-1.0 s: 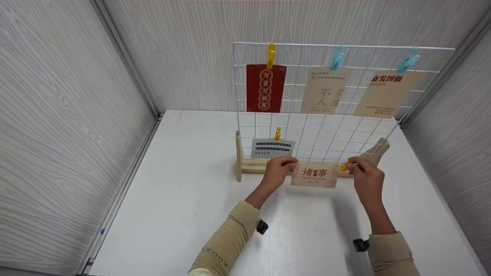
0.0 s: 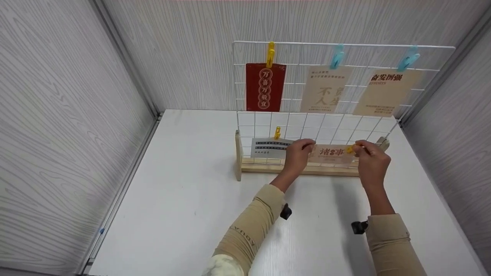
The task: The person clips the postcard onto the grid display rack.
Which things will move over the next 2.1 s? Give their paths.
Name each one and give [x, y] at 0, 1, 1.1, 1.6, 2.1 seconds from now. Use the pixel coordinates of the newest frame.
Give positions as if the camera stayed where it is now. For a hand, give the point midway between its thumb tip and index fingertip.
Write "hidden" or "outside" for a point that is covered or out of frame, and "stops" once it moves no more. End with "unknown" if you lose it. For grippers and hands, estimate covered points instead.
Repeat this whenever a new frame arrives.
small yellow clothespin: [351, 150] [344, 140] [343, 140] stops
right hand: [350, 140] [344, 130] [342, 130] stops

